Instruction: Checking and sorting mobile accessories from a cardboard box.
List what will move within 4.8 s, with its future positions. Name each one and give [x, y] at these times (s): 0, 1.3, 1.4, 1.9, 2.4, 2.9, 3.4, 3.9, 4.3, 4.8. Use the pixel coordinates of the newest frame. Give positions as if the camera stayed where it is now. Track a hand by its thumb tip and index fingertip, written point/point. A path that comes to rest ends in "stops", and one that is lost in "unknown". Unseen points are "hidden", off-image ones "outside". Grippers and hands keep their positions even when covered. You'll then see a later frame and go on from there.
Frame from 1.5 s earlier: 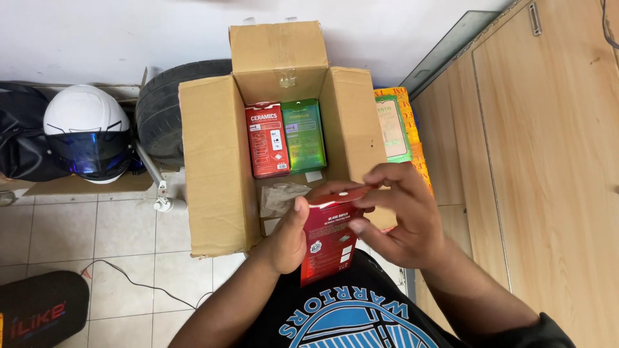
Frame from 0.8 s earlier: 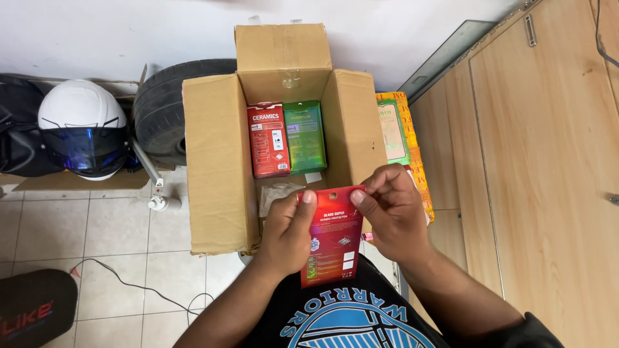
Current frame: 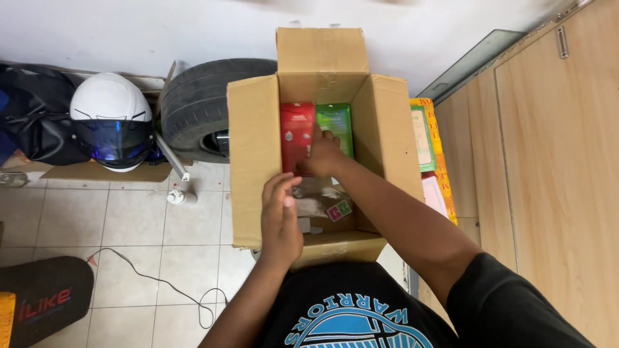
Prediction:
red Ceramics packet: [431, 193] [434, 189] [436, 188] [446, 191] [455, 188] [417, 193] [401, 186] [442, 200] [445, 212] [435, 222]
screen protector in white sleeve: [434, 197] [436, 192] [438, 190] [450, 193] [468, 191] [426, 217] [402, 229] [571, 190] [534, 216] [457, 221]
left hand: [288, 195]/[298, 180] [406, 203]/[400, 189] [405, 202]/[398, 187] [399, 197]/[392, 188] [418, 192]/[406, 155] [375, 177]/[373, 167] [324, 159]/[379, 147] [407, 208]/[411, 173] [411, 218]/[417, 188] [400, 221]/[418, 195]
right hand: [300, 165]/[317, 124] [417, 218]/[450, 196] [417, 217]/[452, 197] [429, 216]/[455, 206] [446, 217]/[455, 189] [427, 229]/[429, 215] [390, 248]/[404, 211] [505, 208]/[511, 198] [462, 217]/[456, 206] [422, 234]/[429, 215]

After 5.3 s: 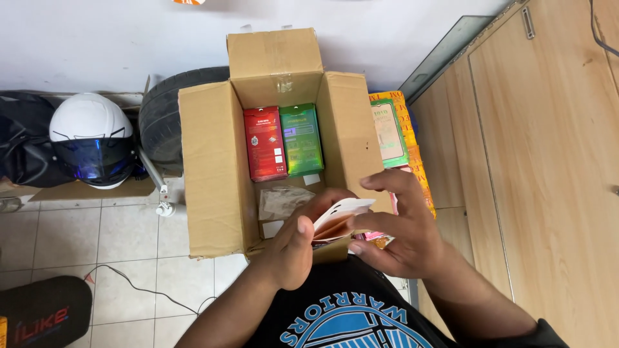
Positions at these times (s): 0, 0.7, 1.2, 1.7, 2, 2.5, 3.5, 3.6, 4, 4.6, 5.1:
red Ceramics packet: [337, 222] [331, 241] [308, 206] [260, 145] [264, 143] stops
green holographic packet: hidden hidden hidden hidden hidden hidden [351, 124] [351, 124] [398, 138] [395, 178] [376, 186]
tan 9D screen protector with pink sticker: hidden hidden hidden hidden hidden hidden [350, 127] [350, 127] [398, 141] [395, 176] [394, 185]
left hand: [300, 221]/[359, 207] [328, 211]/[327, 207] [236, 201]/[249, 167] [250, 204]/[261, 190] [257, 206]/[267, 195] [297, 203]/[286, 192] [383, 205]/[362, 191] [382, 204]/[361, 193] [379, 187]/[377, 182] [369, 167]/[372, 143] [352, 150]/[360, 158]
right hand: [352, 245]/[354, 226] [356, 210]/[357, 201] [323, 211]/[319, 185] [273, 188]/[259, 149] [274, 173]/[260, 149] [317, 132]/[322, 119] [347, 147]/[365, 121] [345, 152]/[370, 122] [388, 172]/[425, 133] [392, 204]/[418, 175] [404, 195]/[400, 180]

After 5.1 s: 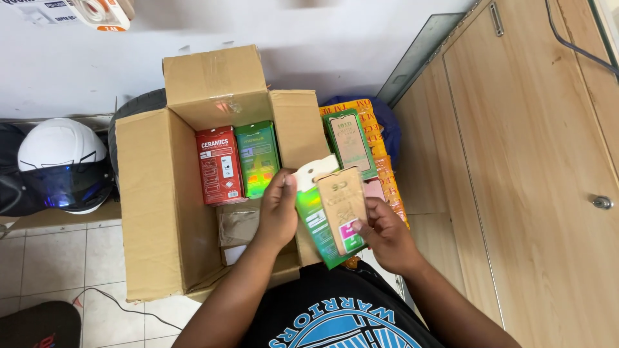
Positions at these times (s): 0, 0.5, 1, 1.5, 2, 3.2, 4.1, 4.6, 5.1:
green holographic packet: [324, 215] [339, 217] [346, 242] [332, 250] [302, 256] [258, 157] [249, 163] stops
tan 9D screen protector with pink sticker: [345, 211] [462, 201] [366, 234] hidden hidden hidden hidden hidden hidden
green holographic packet: [350, 145] [350, 145] [350, 145] [350, 145] [350, 145] [350, 145] [348, 142] [336, 159] [291, 203]
tan 101D screen protector: [350, 144] [350, 144] [350, 144] [350, 144] [350, 144] [350, 144] [348, 143] [341, 160] [314, 197]
left hand: [291, 179]/[306, 183] [315, 233]/[343, 203] [318, 270]/[353, 225] [318, 233]/[339, 215] [277, 213]/[301, 214] [218, 213]/[231, 202] [319, 235]/[317, 220] [297, 208]/[281, 168] [262, 190]/[247, 169]
right hand: [356, 221]/[353, 204] [428, 213]/[429, 201] [374, 247]/[389, 199] [351, 257]/[353, 240] [329, 212]/[321, 209] [262, 202]/[257, 160] [337, 171]/[363, 150] [330, 202]/[366, 158] [323, 219]/[325, 210]

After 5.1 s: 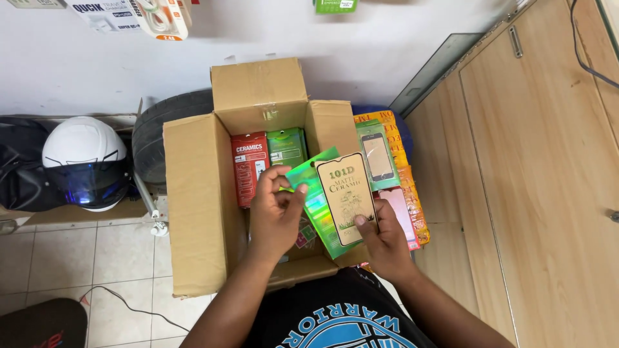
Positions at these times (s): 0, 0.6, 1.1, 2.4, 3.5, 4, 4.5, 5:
green holographic packet: [329, 203] [317, 220] [313, 231] [308, 237] [302, 239] [309, 254] [315, 247] [302, 194]
tan 101D screen protector: [347, 198] [426, 180] [428, 191] [413, 189] [319, 224] hidden hidden hidden
left hand: [304, 189]/[290, 168] [292, 220]/[324, 197] [280, 233]/[327, 210] [273, 230]/[331, 209] [269, 227]/[324, 223] [321, 218]/[317, 220] [321, 261]/[319, 228] [307, 246]/[304, 204]
right hand: [358, 220]/[358, 211] [395, 206]/[396, 196] [376, 213]/[368, 206] [371, 208]/[366, 202] [363, 215]/[363, 183] [333, 212]/[337, 210] [336, 217]/[334, 190] [326, 237]/[327, 214]

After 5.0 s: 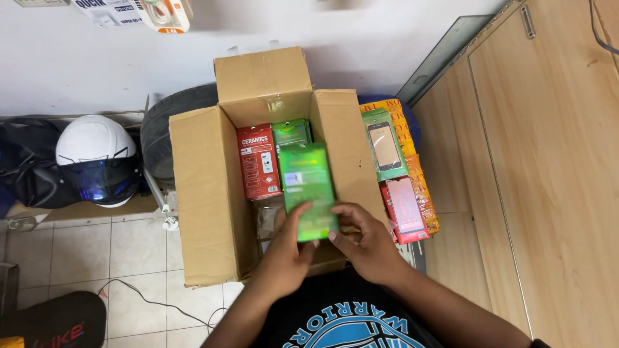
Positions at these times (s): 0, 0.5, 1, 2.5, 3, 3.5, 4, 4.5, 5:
green holographic packet: [308, 191] [303, 154] [302, 155] stops
green holographic packet: hidden hidden hidden hidden hidden [400, 135] [367, 194] [323, 233] [331, 243]
tan 9D screen protector: hidden hidden hidden hidden hidden [397, 137] [376, 186] [347, 220] [463, 215]
left hand: [315, 243]/[310, 202] [310, 181]/[306, 156] [316, 190]/[320, 162] [325, 213]/[320, 204] [332, 222]/[329, 211] [333, 219]/[333, 207] [341, 186]/[318, 145] [274, 191]/[337, 176] [306, 243]/[332, 216]
right hand: [333, 234]/[334, 211] [341, 241]/[339, 221] [343, 240]/[341, 223] [371, 164]/[381, 150] [346, 169]/[366, 143] [394, 154]/[408, 143] [389, 206]/[391, 186] [368, 233]/[364, 218] [428, 223]/[418, 210]

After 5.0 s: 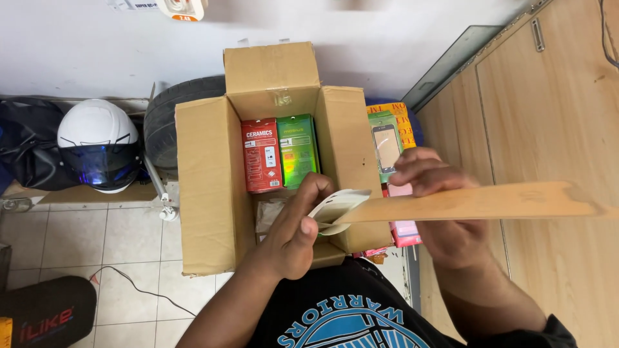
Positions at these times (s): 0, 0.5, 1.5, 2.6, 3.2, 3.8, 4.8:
green holographic packet: [337, 212] [336, 215] [326, 228] [296, 150] stops
tan 9D screen protector: [464, 204] [403, 189] hidden hidden hidden hidden hidden
left hand: [307, 221]/[332, 201] [299, 222]/[334, 203] [339, 213]/[327, 211] [288, 208]/[268, 188] [298, 210]/[281, 193] [299, 212]/[287, 196] [295, 209]/[287, 197]
right hand: [429, 211]/[420, 198] [383, 206]/[381, 196] [338, 212]/[345, 200] [308, 184]/[309, 156] [297, 185]/[298, 165] [299, 208]/[302, 200] [373, 164]/[408, 147]

